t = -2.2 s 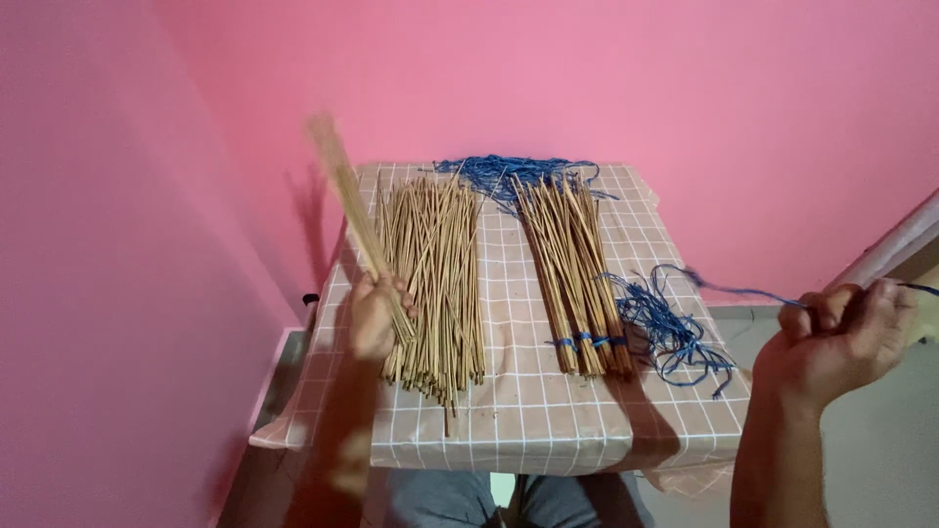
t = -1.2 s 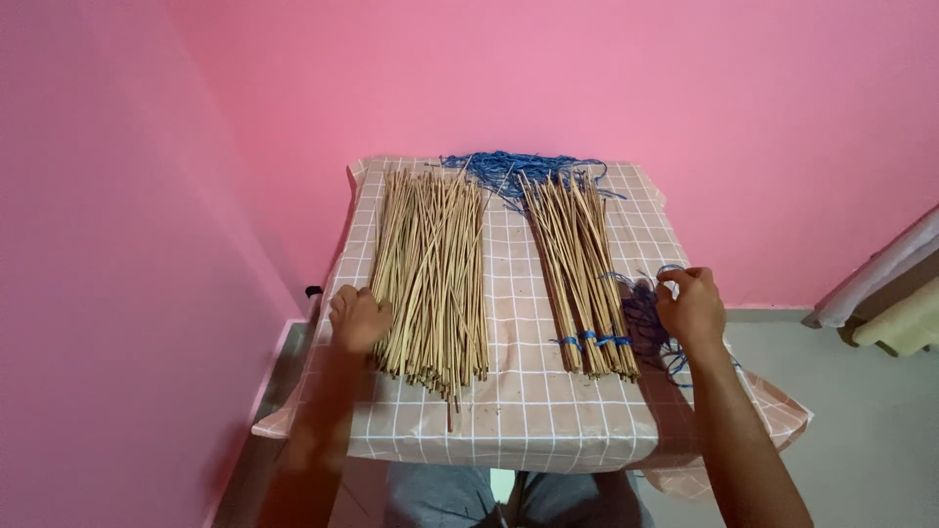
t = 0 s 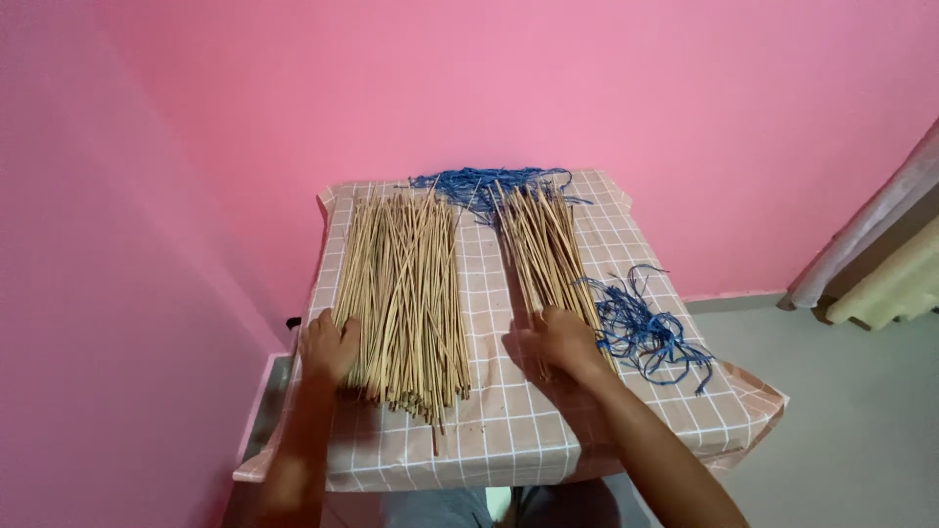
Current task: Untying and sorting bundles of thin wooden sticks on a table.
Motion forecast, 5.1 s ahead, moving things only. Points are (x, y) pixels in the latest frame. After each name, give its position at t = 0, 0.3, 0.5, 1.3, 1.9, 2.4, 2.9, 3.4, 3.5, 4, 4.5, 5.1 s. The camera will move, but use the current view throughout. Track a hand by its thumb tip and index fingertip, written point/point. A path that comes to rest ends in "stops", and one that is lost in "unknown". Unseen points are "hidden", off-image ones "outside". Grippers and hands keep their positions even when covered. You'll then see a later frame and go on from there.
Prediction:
bundle of thin wooden sticks: (530, 286) (538, 286) (543, 296) (520, 284) (485, 245) (484, 239) (450, 239) (415, 234) (406, 232) (362, 265) (360, 292) hidden
blue string: (556, 351) (559, 351) (566, 361) (520, 382) (502, 370) (502, 366) (501, 347) (614, 369) (668, 340) (645, 293) (672, 262) (634, 290)
left hand: (354, 319)/(324, 309) (350, 318)/(322, 310) (350, 314)/(321, 301) (515, 319)/(518, 314) (503, 318)/(496, 303) (503, 313)/(490, 293) (478, 289)/(490, 283) (446, 280)/(457, 274) (439, 282)/(448, 276) (368, 313)/(351, 291) (367, 336)/(350, 323) (377, 315)/(352, 313)
right hand: (528, 337)/(549, 327) (550, 335)/(546, 343) (560, 343)/(543, 336) (523, 362)/(518, 331) (511, 376)/(509, 361) (504, 381)/(510, 361) (523, 375)/(524, 389) (641, 341)/(635, 344) (665, 324)/(663, 324) (639, 299)/(641, 292) (667, 262)/(667, 254) (611, 312)/(613, 301)

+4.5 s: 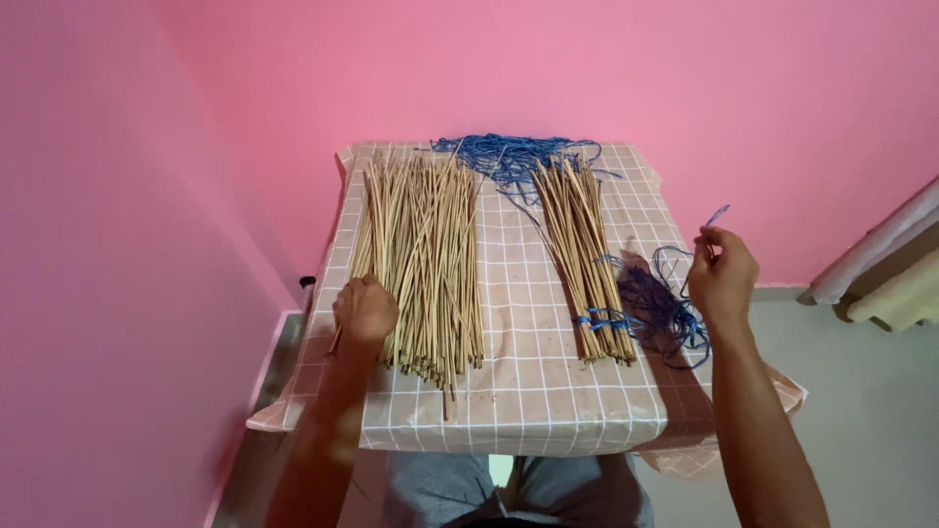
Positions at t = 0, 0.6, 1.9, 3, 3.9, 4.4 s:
bundle of thin wooden sticks: (566, 263) (566, 263) (556, 286) (499, 233) (483, 234) (474, 221)
blue string: (704, 242) (660, 268) hidden hidden hidden hidden
blue string: (581, 320) (581, 320) (568, 340) (512, 357) (504, 359) (499, 349)
left hand: (381, 297)/(364, 283) (392, 277)/(366, 273) (530, 339)/(550, 345) (503, 307)/(518, 313) (506, 318)/(505, 291) (503, 308)/(489, 278)
right hand: (700, 241)/(701, 233) (633, 290)/(636, 279) (571, 330)/(560, 344) (514, 367)/(514, 347) (531, 374)/(533, 357) (514, 353)/(514, 340)

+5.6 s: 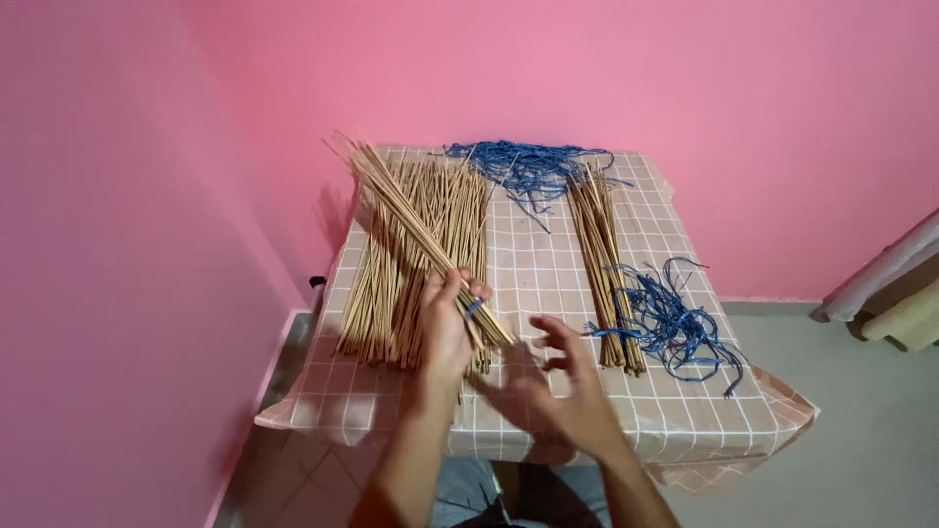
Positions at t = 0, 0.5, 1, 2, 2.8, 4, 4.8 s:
bundle of thin wooden sticks: (428, 246) (396, 231) (375, 237) (394, 259) hidden hidden hidden
bundle of thin wooden sticks: (597, 270) (597, 270) (597, 270) (597, 270) (597, 270) (599, 278) (557, 272)
tangle of blue strings: (673, 324) (673, 324) (673, 324) (673, 324) (660, 306) (681, 330) (681, 330)
blue string: (474, 308) (561, 371) (702, 283) (649, 285) hidden hidden hidden
blue string: (605, 333) (605, 333) (605, 333) (605, 333) (605, 333) (596, 352) (552, 352)
left hand: (452, 270)/(458, 269) (431, 262)/(436, 256) (380, 293)/(360, 258) (400, 282)/(377, 266) (383, 276)/(356, 265) (578, 290)/(594, 313) (569, 291)/(572, 292)
right hand: (539, 378)/(547, 333) (587, 386)/(569, 399) (699, 271)/(704, 279) (636, 295)/(642, 287) (665, 300)/(670, 287) (605, 315)/(596, 306) (575, 342)/(586, 282)

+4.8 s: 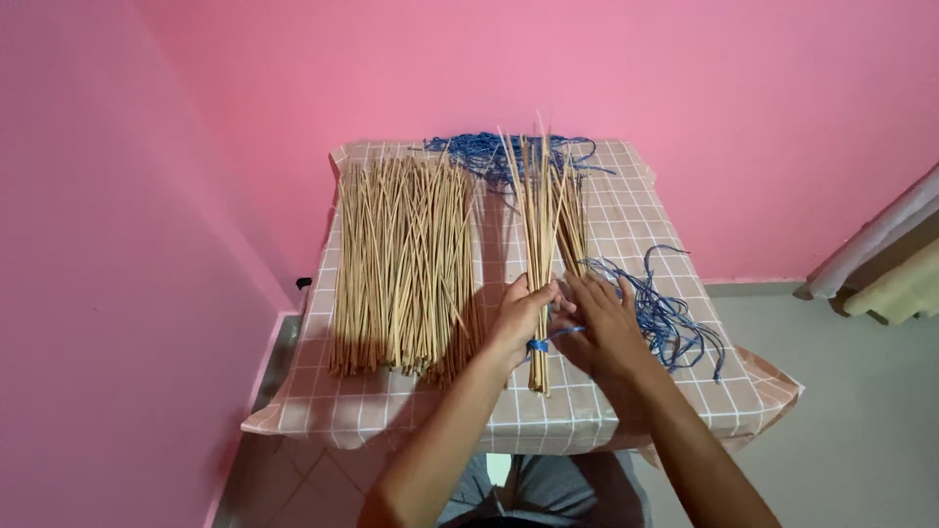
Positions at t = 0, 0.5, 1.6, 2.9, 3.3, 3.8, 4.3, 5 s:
bundle of thin wooden sticks: (540, 264) (505, 253) (467, 237) (362, 232) (327, 265) (351, 263) hidden hidden
tangle of blue strings: (663, 317) (651, 302) (629, 305) stops
blue string: (538, 345) (510, 346) (504, 368) (669, 347) (662, 276) hidden hidden hidden
left hand: (553, 283)/(556, 283) (523, 279)/(526, 281) (491, 309)/(475, 277) (382, 271)/(379, 244) (326, 299)/(313, 272) (357, 269)/(331, 271) (398, 263)/(358, 253) (417, 259)/(374, 245)
right hand: (560, 333)/(569, 273) (653, 255)/(667, 244) (519, 374)/(516, 360) (691, 323)/(685, 322) (656, 268)/(661, 265) (542, 291)/(547, 274) (404, 313)/(451, 268) (407, 313)/(451, 270)

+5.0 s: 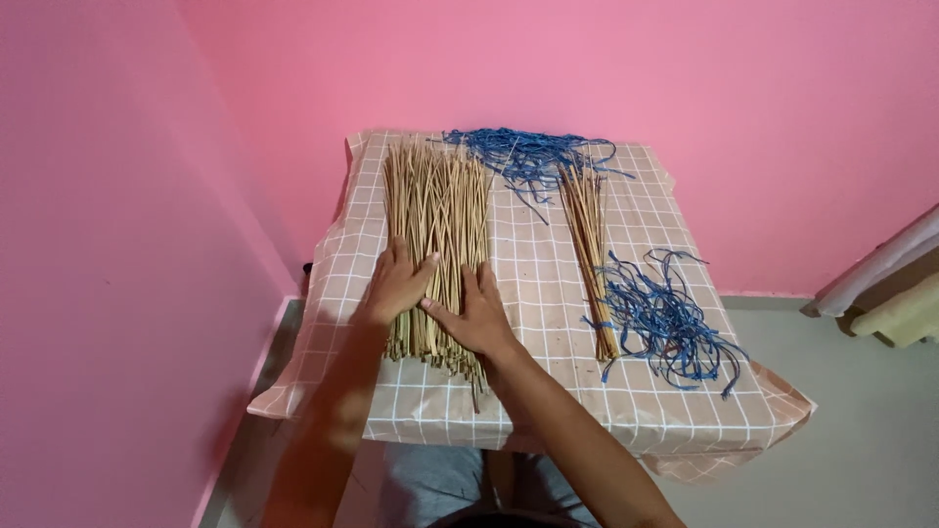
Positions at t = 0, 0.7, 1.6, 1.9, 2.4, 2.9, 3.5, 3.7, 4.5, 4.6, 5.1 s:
bundle of thin wooden sticks: (591, 265) (591, 265) (599, 263) (589, 251) (541, 294) (517, 344) (463, 349) (431, 327) (464, 272) (468, 252) (495, 241)
blue string: (603, 324) (603, 324) (611, 328) (605, 351) (527, 373) (475, 458) (364, 478) (364, 468) (480, 372) (494, 351) (500, 351)
blue string: hidden hidden hidden (538, 80) (545, 180) (560, 194) (640, 135) (621, 132) hidden hidden hidden
left hand: (436, 252)/(392, 235) (426, 256)/(378, 237) (401, 251)/(355, 236) (467, 248)/(444, 225) (543, 299)/(557, 312) (510, 370)/(527, 373) (423, 409)/(442, 405) (401, 395)/(424, 390) (469, 293)/(486, 291) (479, 272)/(482, 270) (513, 277)/(514, 265)
right hand: (424, 306)/(468, 265) (442, 291)/(474, 259) (587, 239)/(601, 253) (587, 231)/(577, 242) (539, 256)/(530, 275) (561, 188)/(575, 184) (661, 124)/(643, 147) (636, 115)/(636, 141) (513, 342)/(506, 345) (507, 365)/(498, 353) (517, 363)/(512, 348)

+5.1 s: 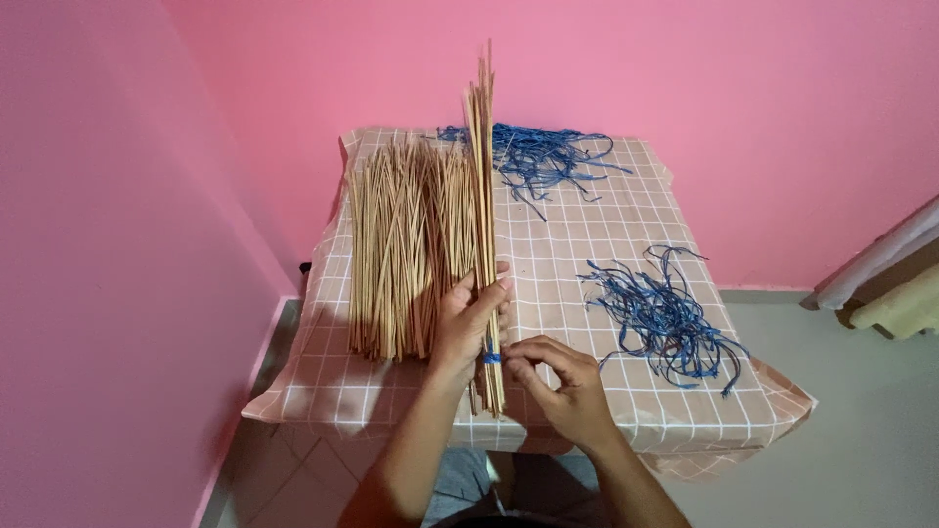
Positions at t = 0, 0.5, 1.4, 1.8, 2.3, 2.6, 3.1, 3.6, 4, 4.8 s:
bundle of thin wooden sticks: (486, 246) (482, 250) (433, 256) (404, 240) (382, 255) (373, 253) hidden hidden hidden hidden
tangle of blue strings: (662, 315) (662, 315) (662, 315) (662, 315) (662, 315) (653, 307) stops
blue string: (493, 358) (493, 361) (509, 385) (719, 319) (673, 288) hidden hidden hidden hidden hidden
left hand: (506, 281)/(507, 267) (500, 280)/(512, 263) (450, 259)/(473, 241) (414, 246)/(420, 253) (403, 274)/(375, 262) (399, 263)/(370, 269) (385, 270)/(357, 260) (373, 270)/(353, 257) (377, 271)/(359, 259) (498, 409)/(503, 360)
right hand: (511, 369)/(506, 354) (513, 375)/(512, 359) (535, 413)/(537, 413) (731, 315)/(715, 325) (671, 288)/(671, 280) (662, 335)/(709, 292) (622, 348)/(694, 289) (560, 376)/(573, 327) (535, 389)/(543, 357) (528, 370)/(533, 351)

